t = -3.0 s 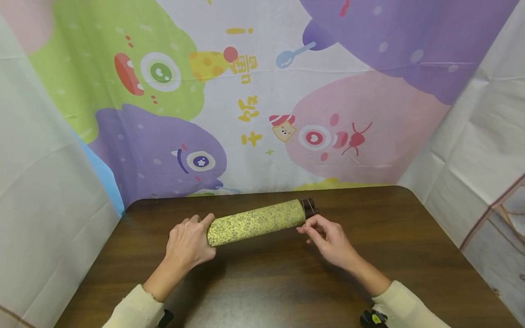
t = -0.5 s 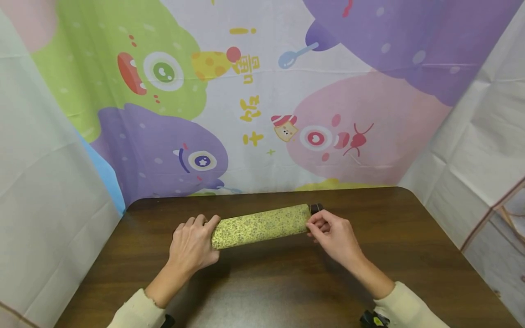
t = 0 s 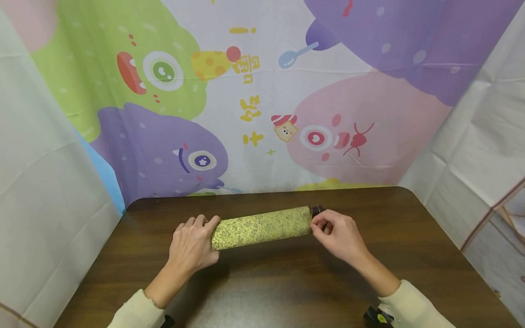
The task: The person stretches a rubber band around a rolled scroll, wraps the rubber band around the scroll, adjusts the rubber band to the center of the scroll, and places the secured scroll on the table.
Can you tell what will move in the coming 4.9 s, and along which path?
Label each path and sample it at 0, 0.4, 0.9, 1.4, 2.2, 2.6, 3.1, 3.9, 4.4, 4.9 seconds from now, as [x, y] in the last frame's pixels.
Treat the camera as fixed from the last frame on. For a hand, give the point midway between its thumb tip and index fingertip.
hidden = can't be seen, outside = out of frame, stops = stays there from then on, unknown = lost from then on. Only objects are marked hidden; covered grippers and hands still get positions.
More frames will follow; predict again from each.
rolled gold patterned scroll: [249, 230] [250, 231] [251, 231] [252, 233] [252, 237] [252, 242] [254, 246] [256, 250] [254, 248] [253, 245]
thin yellow rubber band: [315, 213] [314, 216] [315, 220] [316, 224] [317, 232] [319, 236] [323, 240] [326, 252] [330, 256] [329, 252]
left hand: [212, 230] [212, 231] [211, 230] [214, 231] [217, 233] [216, 234] [220, 236] [223, 237] [220, 236] [218, 234]

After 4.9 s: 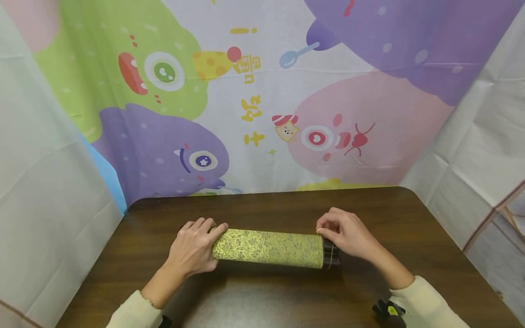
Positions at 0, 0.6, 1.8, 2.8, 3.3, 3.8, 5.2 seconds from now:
rolled gold patterned scroll: [253, 246] [254, 246] [251, 235] [254, 238] [252, 235] [250, 231] [251, 229]
thin yellow rubber band: [330, 253] [329, 252] [319, 228] [319, 231] [316, 224] [311, 219] [309, 216]

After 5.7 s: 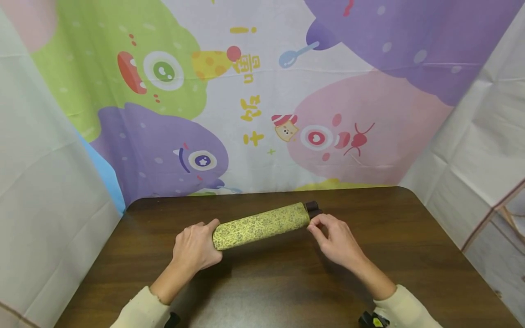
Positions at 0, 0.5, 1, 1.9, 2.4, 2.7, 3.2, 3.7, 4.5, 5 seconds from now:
rolled gold patterned scroll: [249, 229] [251, 229] [252, 231] [249, 231] [252, 234] [255, 236] [256, 239] [261, 245] [258, 241] [257, 241]
thin yellow rubber band: [308, 214] [309, 215] [311, 217] [310, 217] [315, 222] [317, 227] [318, 229] [321, 238] stops
right hand: [305, 225] [303, 226] [305, 225] [309, 223] [312, 219] [313, 221] [314, 224] [310, 230] [319, 227] [317, 230]

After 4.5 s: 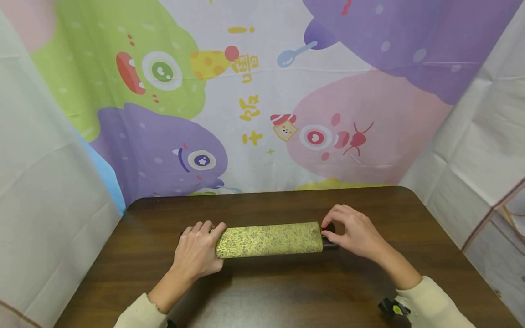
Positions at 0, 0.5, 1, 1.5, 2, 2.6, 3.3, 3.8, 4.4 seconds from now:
rolled gold patterned scroll: [257, 241] [257, 241] [256, 242] [255, 245] [256, 247] [257, 250] stops
thin yellow rubber band: [321, 233] [321, 235] [321, 235] [320, 239] [322, 242] [326, 250] [325, 252] stops

